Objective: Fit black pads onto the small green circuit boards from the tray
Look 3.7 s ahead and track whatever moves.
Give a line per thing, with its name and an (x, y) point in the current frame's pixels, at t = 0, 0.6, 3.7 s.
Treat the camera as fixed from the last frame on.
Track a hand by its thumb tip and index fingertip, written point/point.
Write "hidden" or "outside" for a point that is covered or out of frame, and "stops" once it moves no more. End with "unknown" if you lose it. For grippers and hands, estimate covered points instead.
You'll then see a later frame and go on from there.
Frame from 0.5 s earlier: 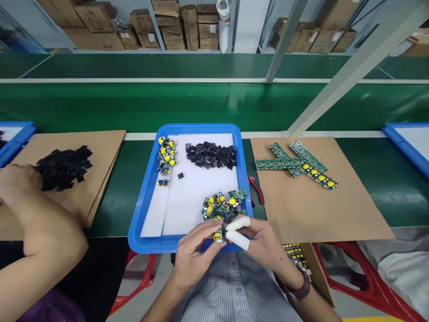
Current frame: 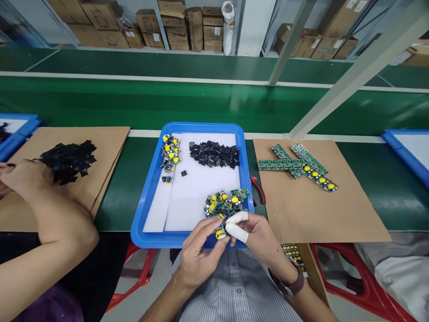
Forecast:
small green circuit board with yellow disc: (221, 232) (222, 236) (159, 167)
bunch of small green and yellow circuit boards: (170, 153) (170, 153) (159, 153)
left hand: (222, 237)/(224, 223) (224, 240)/(223, 225) (163, 166)/(158, 158)

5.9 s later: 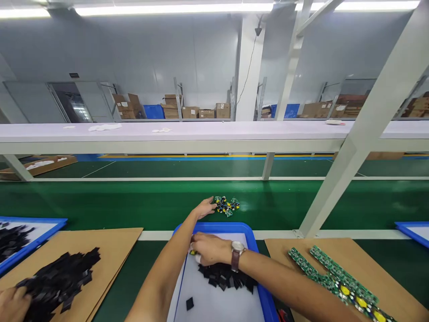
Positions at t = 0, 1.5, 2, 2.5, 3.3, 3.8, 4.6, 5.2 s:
bunch of small green and yellow circuit boards: (225, 206) (355, 205) stops
small black square pad: (190, 303) (192, 293) outside outside outside outside outside outside
left hand: (216, 200)/(215, 198) (205, 310)/(201, 312) unknown

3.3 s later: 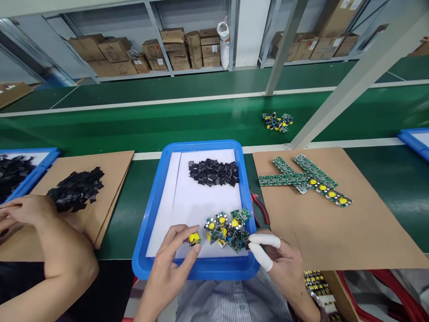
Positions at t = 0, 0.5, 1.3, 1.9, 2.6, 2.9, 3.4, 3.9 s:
small black square pad: (247, 242) (233, 250) (227, 252) (226, 252) (227, 248) (227, 251) (222, 250) hidden
small green circuit board with yellow disc: (194, 239) (221, 255) (224, 254) (226, 256) (225, 253) (221, 256) (214, 258) (165, 183)
left hand: (196, 248)/(198, 230) (218, 261)/(220, 241) (220, 266)/(217, 246) (226, 267)/(224, 248) (224, 263)/(226, 246) (224, 265)/(222, 247) (222, 261)/(219, 246) (167, 187)/(174, 179)
right hand: (253, 248)/(252, 243) (240, 256)/(236, 252) (232, 260)/(232, 258) (235, 259)/(230, 258) (234, 257)/(230, 247) (238, 264)/(227, 256) (233, 267)/(220, 254) (252, 243)/(245, 229)

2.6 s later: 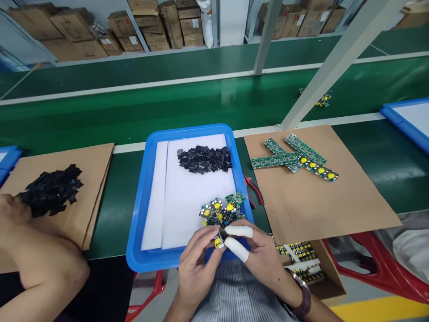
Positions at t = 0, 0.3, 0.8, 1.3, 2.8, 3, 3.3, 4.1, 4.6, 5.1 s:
small black square pad: (223, 233) (220, 237) (213, 238) hidden hidden hidden hidden hidden hidden hidden
small green circuit board with yellow disc: (220, 239) (217, 242) (212, 243) (154, 174) hidden (151, 173) stops
small black square pad: hidden hidden hidden hidden hidden (201, 207) (210, 221) (215, 223) (235, 219) (223, 231)
small green circuit board with yellow disc: hidden hidden hidden hidden hidden hidden hidden hidden (197, 220) (204, 233)
left hand: (220, 248)/(221, 231) (220, 249)/(217, 233) (218, 246)/(214, 232) (154, 180)/(161, 171) unknown
right hand: (229, 241)/(225, 232) (233, 246)/(222, 241) (228, 250)/(215, 240) (246, 225)/(238, 212) (201, 188)/(203, 189) (208, 206)/(198, 200) (214, 226)/(207, 217) (218, 228)/(214, 224) (241, 226)/(238, 217) (229, 237)/(225, 230)

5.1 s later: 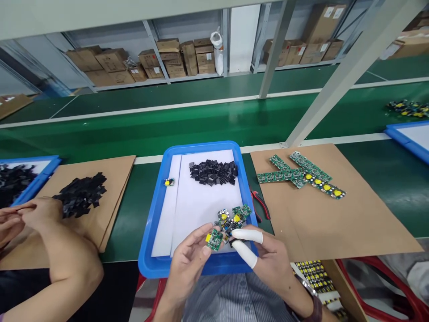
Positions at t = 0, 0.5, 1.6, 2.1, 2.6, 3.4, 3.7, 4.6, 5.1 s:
small green circuit board with yellow disc: (214, 240) (221, 247) (217, 237) (220, 243) (218, 246) (184, 201) (167, 191) stops
small green circuit board with yellow disc: hidden hidden hidden hidden hidden hidden (214, 243) (196, 246) (205, 241)
small black square pad: hidden hidden hidden hidden hidden hidden hidden (198, 185) (216, 232)
left hand: (208, 246)/(211, 226) (218, 256)/(216, 252) unknown
right hand: (238, 245)/(234, 237) (230, 251)/(229, 243) (220, 249)/(221, 231) (226, 257)/(216, 247) (226, 259)/(214, 249) (246, 241)/(238, 225) (250, 201)/(242, 192) (204, 185)/(199, 189) (218, 238)/(214, 233)

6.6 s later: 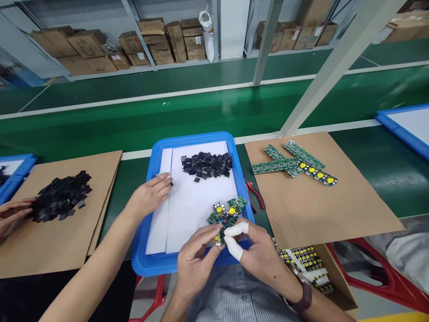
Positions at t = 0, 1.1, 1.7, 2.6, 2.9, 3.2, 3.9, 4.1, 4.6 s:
small green circuit board with yellow disc: (220, 238) (220, 240) (219, 247) (218, 246) (216, 242) (217, 242) (213, 242) (215, 245) (214, 246)
small black square pad: (223, 233) (222, 232) (224, 242) (221, 240) (220, 238) (221, 236) (214, 235) (216, 239) (216, 242)
right hand: (230, 237)/(226, 241) (222, 236)/(225, 230) (224, 253)/(228, 242) (220, 250)/(225, 242) (223, 249)/(222, 233) (228, 253)/(223, 234) (223, 256)/(214, 241) (226, 254)/(218, 239) (227, 257)/(216, 246)

